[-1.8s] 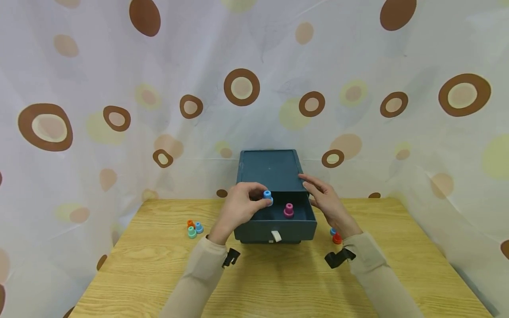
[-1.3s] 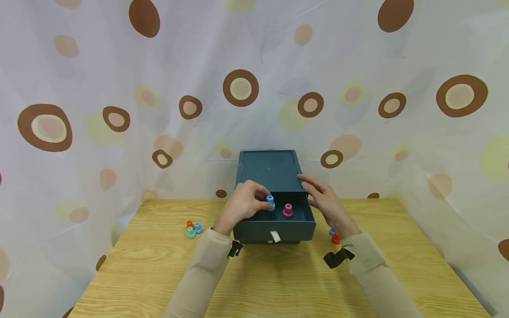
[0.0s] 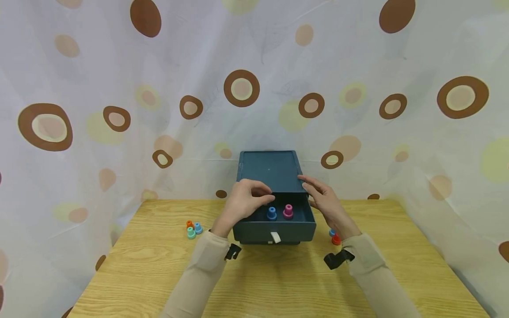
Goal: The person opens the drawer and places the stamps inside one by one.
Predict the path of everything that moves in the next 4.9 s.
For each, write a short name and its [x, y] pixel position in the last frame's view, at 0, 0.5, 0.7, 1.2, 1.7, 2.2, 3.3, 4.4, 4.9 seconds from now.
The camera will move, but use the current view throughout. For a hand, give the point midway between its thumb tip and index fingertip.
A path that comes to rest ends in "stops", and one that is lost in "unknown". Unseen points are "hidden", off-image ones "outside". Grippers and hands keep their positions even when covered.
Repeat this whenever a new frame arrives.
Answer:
left hand: [279, 195] [263, 190] [254, 191] [238, 196] [223, 207] [212, 216] [197, 224] [202, 230] [201, 229]

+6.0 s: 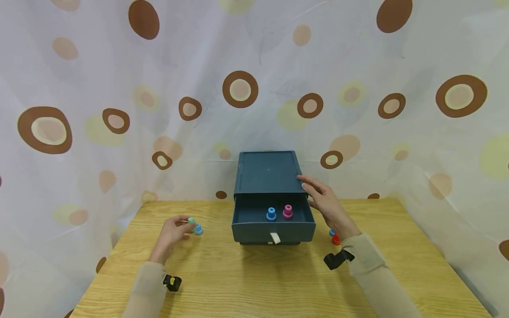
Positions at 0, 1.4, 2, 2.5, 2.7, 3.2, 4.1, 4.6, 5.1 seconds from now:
mint green stamp: [192, 223] [206, 204] [218, 194] [227, 189] [231, 188] [243, 192] [254, 207] [254, 210] [255, 213]
left hand: [202, 218] [216, 201] [229, 192] [238, 187] [241, 185] [251, 189] [262, 203] stops

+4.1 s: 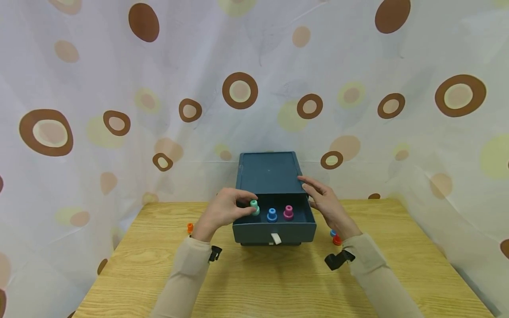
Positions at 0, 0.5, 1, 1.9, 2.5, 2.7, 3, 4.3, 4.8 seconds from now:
dark teal drawer with white tab: [274, 226] [274, 226] [274, 226] [274, 226] [274, 226] [274, 226] [275, 227] [273, 215] [272, 206]
left hand: [263, 204] [263, 206] [262, 203] [265, 212] [275, 227] [277, 229] [282, 235] [284, 225] [283, 214]

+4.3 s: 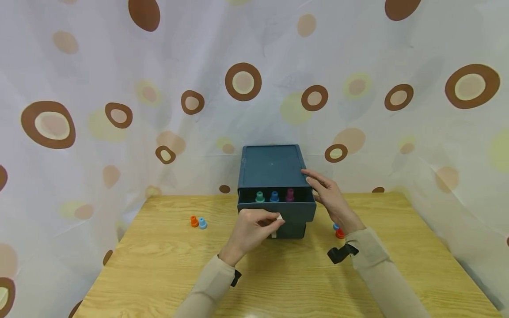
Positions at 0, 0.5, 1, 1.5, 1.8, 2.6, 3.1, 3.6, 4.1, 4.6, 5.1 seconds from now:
dark teal drawer with white tab: [277, 208] [276, 199] stops
dark teal drawer with white tab: hidden [275, 217] [275, 217] [275, 217] [275, 217] [275, 216] [275, 217] [275, 221] [276, 227] [277, 232] [278, 233]
left hand: [288, 219] [287, 207] [285, 203] [284, 202] [281, 208] [282, 215] [282, 218] [283, 226] [284, 236] [285, 243] [285, 247]

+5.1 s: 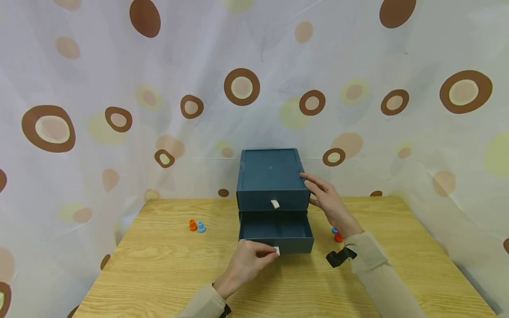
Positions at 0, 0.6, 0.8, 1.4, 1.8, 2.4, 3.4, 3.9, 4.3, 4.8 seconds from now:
left hand: [284, 251] [284, 253] [283, 252] [271, 237] [260, 228] [242, 215] [216, 211] [213, 214] [212, 217] [212, 221]

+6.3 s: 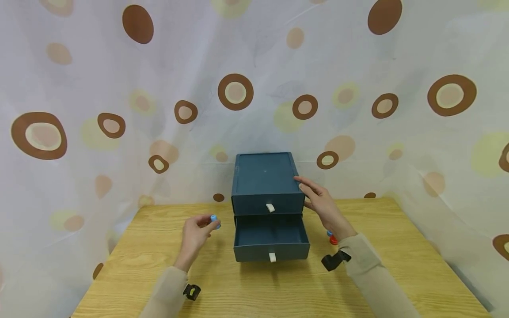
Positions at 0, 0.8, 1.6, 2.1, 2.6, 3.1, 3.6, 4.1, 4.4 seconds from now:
light blue stamp: [216, 221] [230, 216] [242, 216] [255, 218] [266, 221] [268, 224] [277, 227] [280, 228] [281, 228]
left hand: [225, 215] [239, 212] [251, 212] [264, 214] [274, 217] [276, 220] [284, 223] [288, 225] [288, 224]

